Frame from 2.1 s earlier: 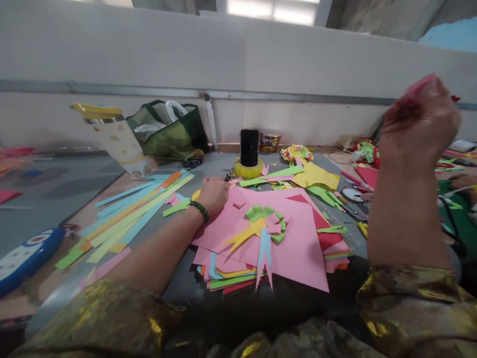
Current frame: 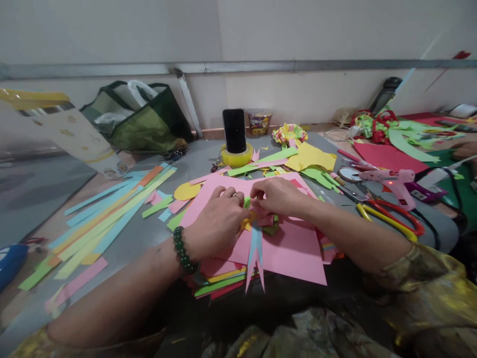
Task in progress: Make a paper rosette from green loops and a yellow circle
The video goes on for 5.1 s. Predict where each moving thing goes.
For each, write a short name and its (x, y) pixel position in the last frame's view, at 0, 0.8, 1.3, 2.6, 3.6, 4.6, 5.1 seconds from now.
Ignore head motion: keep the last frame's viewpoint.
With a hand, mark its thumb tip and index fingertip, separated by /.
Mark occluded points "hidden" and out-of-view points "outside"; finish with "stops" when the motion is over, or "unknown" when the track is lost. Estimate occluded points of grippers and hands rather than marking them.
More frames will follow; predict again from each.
left hand: (242, 220)/(241, 224) (239, 220)/(242, 225) (239, 221)/(239, 228) (239, 221)/(240, 226) (240, 222)/(243, 225) (240, 223)/(243, 226) (234, 213)/(239, 216)
right hand: (256, 202)/(252, 201) (254, 194)/(256, 192) (257, 201)/(258, 203) (254, 205)/(256, 203) (259, 214)/(258, 219) (258, 217)/(260, 220) (256, 200)/(252, 191)

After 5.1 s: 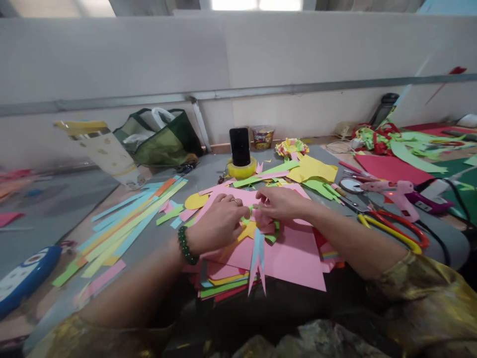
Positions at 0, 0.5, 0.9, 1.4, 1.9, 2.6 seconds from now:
left hand: (238, 221)/(243, 224) (234, 217)/(241, 206) (242, 208)/(246, 203) (255, 221)/(256, 223) (222, 171)/(216, 172) (230, 173)/(223, 178)
right hand: (259, 209)/(255, 201) (257, 214)/(252, 204) (275, 203)/(271, 200) (272, 181)/(267, 179) (267, 173)/(268, 177) (243, 201)/(235, 179)

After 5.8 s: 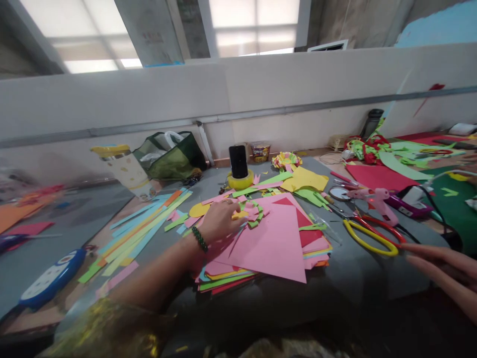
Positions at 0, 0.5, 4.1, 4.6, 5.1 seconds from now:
paper rosette with green loops and ribbon tails: (251, 213) (251, 218) (247, 224) stops
pink hot glue gun: (375, 200) (375, 200) (280, 192) (263, 198) (263, 202)
left hand: (243, 217)/(237, 218) (239, 213)/(235, 218) (236, 234)/(239, 230) (238, 233)/(247, 233) (236, 234)/(249, 232)
right hand: (404, 250)/(396, 248) (348, 213)/(352, 218) (269, 204)/(282, 208) (257, 214)/(281, 209) (259, 213)/(278, 212)

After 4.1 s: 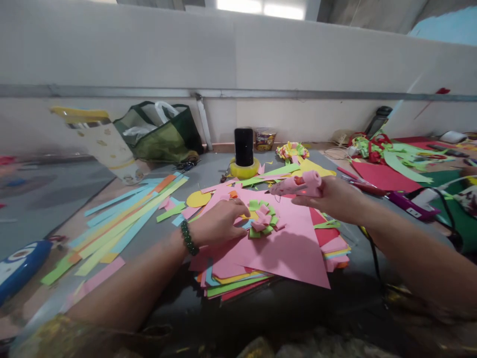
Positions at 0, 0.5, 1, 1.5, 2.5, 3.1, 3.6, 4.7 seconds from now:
pink hot glue gun: (300, 185) (280, 191) (276, 195) stops
left hand: (244, 229)/(247, 224) (247, 228)/(256, 228) (245, 229)/(257, 227) (245, 228)/(259, 226) (247, 227)/(255, 229) stops
right hand: (287, 198)/(299, 203) (270, 208)/(300, 204) (270, 207)/(293, 208) (269, 208)/(289, 208) (270, 208)/(290, 208) (269, 209)/(291, 208) (271, 208)/(294, 209) (269, 209)/(290, 210)

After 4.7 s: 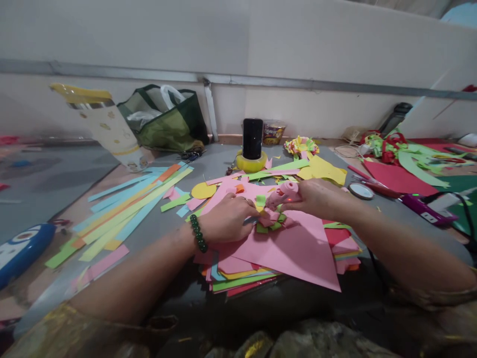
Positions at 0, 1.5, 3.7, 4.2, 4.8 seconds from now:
pink hot glue gun: (285, 193) (286, 194) (404, 183) (413, 195) (412, 202)
right hand: (277, 205)/(300, 208) (278, 207)/(300, 210) (383, 182)/(405, 197) (378, 200)/(412, 212) (415, 203)/(436, 221)

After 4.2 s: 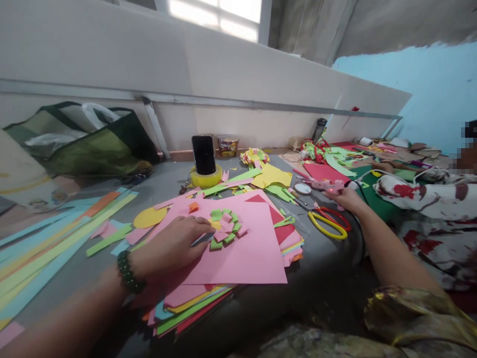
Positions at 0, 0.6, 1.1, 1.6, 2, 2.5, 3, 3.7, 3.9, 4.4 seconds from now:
small pink paper loop: (198, 198) (198, 198) (206, 193) (204, 182) (219, 210) (218, 218) stops
left hand: (208, 239)/(215, 242) (206, 241)/(213, 245) (207, 243)/(223, 239) (207, 242)/(218, 240) (206, 242)/(222, 241) (208, 240)/(224, 237) (208, 240)/(224, 238) (209, 240)/(221, 236) stops
right hand: (313, 194)/(334, 199) (331, 193)/(345, 204) (206, 196)/(213, 201) (197, 185)/(200, 185) (210, 209)/(214, 210) (213, 217)/(215, 217) (216, 215)/(217, 217) (218, 215)/(214, 209) (225, 212)/(218, 218) (223, 230)/(231, 227)

